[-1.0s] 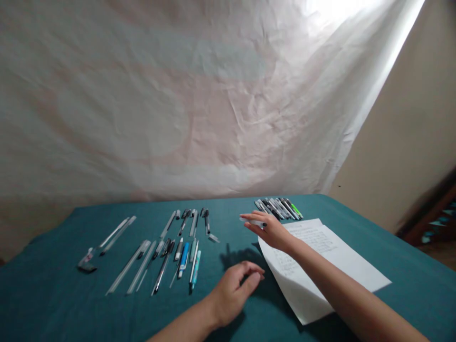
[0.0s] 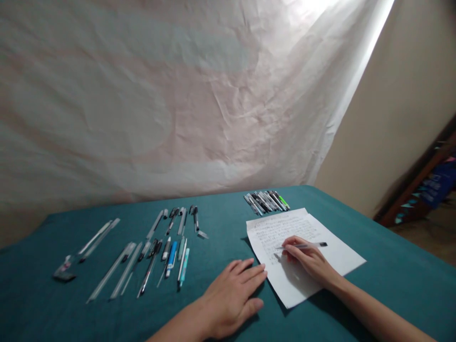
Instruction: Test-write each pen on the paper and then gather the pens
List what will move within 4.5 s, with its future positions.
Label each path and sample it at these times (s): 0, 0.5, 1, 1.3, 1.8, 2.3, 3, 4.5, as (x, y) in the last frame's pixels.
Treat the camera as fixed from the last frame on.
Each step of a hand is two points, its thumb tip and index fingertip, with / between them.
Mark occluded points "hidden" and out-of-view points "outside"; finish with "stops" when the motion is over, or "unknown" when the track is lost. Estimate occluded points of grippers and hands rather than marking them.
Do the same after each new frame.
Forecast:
clear pen with black end: (302, 246) (305, 247) (305, 249) (306, 249) (306, 249) (307, 249) (307, 249) (286, 250)
right hand: (289, 246)/(286, 250) (290, 250)/(293, 257) (290, 252)/(294, 258) (290, 252)/(295, 258) (291, 251)/(295, 258) (291, 252)/(296, 259) (292, 251)/(296, 258) (269, 245)/(263, 245)

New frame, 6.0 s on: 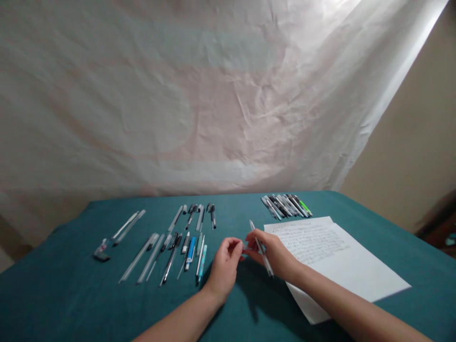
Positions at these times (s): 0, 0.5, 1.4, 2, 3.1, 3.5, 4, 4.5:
clear pen with black end: (261, 249) (270, 251) (262, 259) (258, 254) (262, 206) (260, 205) (259, 209) (259, 209)
clear pen cap: (243, 250) (236, 244) (238, 245) (235, 243) (258, 199) stops
left hand: (242, 243)/(243, 243) (231, 239)/(232, 243) (231, 242)/(232, 246) (231, 240)/(230, 243) (231, 239)/(228, 237) (231, 241)/(228, 237) (226, 243)/(228, 241) (224, 243)/(227, 240)
right hand: (248, 252)/(248, 245) (259, 241)/(252, 243) (248, 256)/(248, 254) (248, 253)/(247, 252) (269, 210)/(271, 210) (268, 209)/(269, 208) (209, 219)/(207, 217) (203, 214)/(201, 211)

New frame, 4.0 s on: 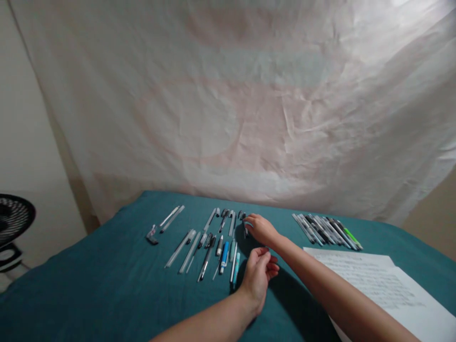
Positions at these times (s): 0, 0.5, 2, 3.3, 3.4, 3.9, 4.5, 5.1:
clear pen barrel with black grip: (244, 226) (244, 228) (278, 245) (278, 259) (279, 261) (280, 263) stops
thin pen ink refill: hidden hidden (273, 245) (290, 223) (298, 216) (299, 216) (290, 222) (282, 257)
left hand: (268, 253)/(269, 252) (266, 253)/(268, 250) (270, 249)/(271, 250) (284, 255)/(284, 259) (285, 256)/(285, 258) stops
right hand: (247, 225)/(244, 222) (239, 219)/(236, 214) (282, 251)/(279, 240) (291, 232)/(287, 231) (297, 221)/(293, 221) (300, 219)/(295, 219) (292, 228)/(289, 229) (277, 253)/(265, 241)

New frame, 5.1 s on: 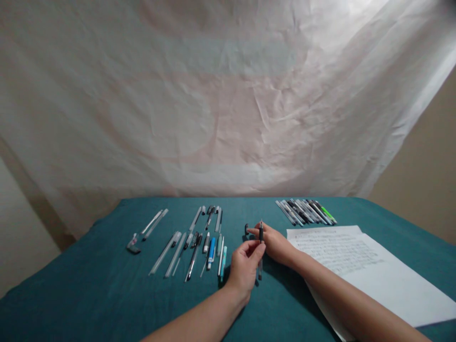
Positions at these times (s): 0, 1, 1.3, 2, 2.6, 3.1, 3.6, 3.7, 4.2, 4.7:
small pen tip cone: hidden hidden hidden (264, 214) (263, 225) stops
right hand: (260, 241)/(248, 232) (261, 241)/(256, 243) (262, 244)/(259, 249) (268, 218)/(265, 214) (266, 228)/(263, 225) (265, 225)/(262, 226) stops

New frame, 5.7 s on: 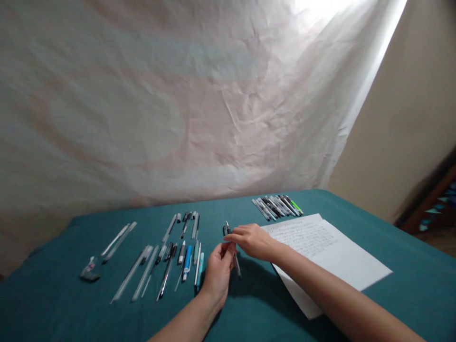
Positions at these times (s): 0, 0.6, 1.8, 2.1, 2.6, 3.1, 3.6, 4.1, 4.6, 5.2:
clear pen barrel with black grip: (234, 252) (290, 234) (333, 255) (332, 255) (333, 256) (333, 254) (334, 254) (333, 251) (239, 235) (246, 229)
black pen cap: (224, 231) (224, 231) (224, 231) (224, 231) (224, 231) (224, 231) (224, 231) (224, 231) (224, 231) (235, 224)
small pen tip cone: (227, 224) (270, 222) (307, 262) (306, 263) (307, 263) (307, 262) (308, 262) (301, 251) hidden hidden
left hand: (234, 245)/(236, 246) (257, 264)/(263, 266) (296, 306)/(301, 288) (295, 305)/(300, 288) (295, 305)/(300, 288) (295, 306)/(300, 289) (295, 306)/(300, 288) (294, 306)/(298, 290) (263, 266)/(270, 274) (247, 249)/(251, 250)
right hand: (235, 244)/(226, 241) (279, 234)/(270, 225) (312, 257)/(317, 263) (312, 258)/(316, 264) (312, 258)/(317, 264) (313, 258)/(316, 263) (313, 258)/(317, 264) (309, 250)/(309, 255) (229, 233)/(223, 229) (236, 230)/(231, 219)

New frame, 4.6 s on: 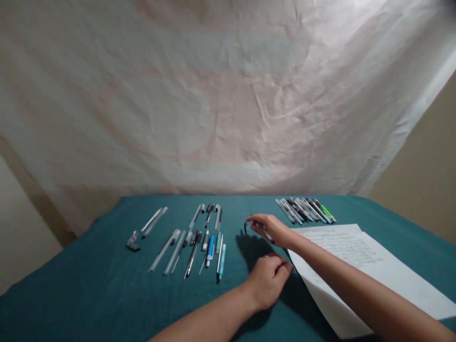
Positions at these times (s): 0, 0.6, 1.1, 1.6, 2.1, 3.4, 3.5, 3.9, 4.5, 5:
clear pen barrel with black grip: (264, 231) (271, 226) (281, 246) (299, 246) (290, 248) (287, 256) (286, 253) (273, 234) (330, 202) (330, 211)
black pen cap: (246, 227) (257, 220) (259, 244) (260, 237) (264, 239) (263, 240) (261, 239) (253, 234) (317, 192) (320, 201)
small pen tip cone: hidden hidden (272, 218) (268, 238) hidden hidden hidden hidden hidden hidden
left hand: (290, 266)/(296, 276) (273, 246)/(276, 248) (258, 234)/(259, 235) (255, 232)/(255, 234) (257, 233)/(258, 235) (257, 234)/(258, 237) (256, 233)/(257, 236) (248, 229)/(249, 231) (252, 230)/(253, 232) (252, 231)/(255, 232)
right hand: (254, 228)/(247, 222) (260, 226)/(256, 214) (268, 242)/(265, 228) (284, 234)/(281, 243) (276, 239)/(275, 246) (269, 244)/(273, 251) (269, 243)/(271, 249) (286, 236)/(284, 239) (333, 206)/(334, 211) (335, 215)/(337, 219)

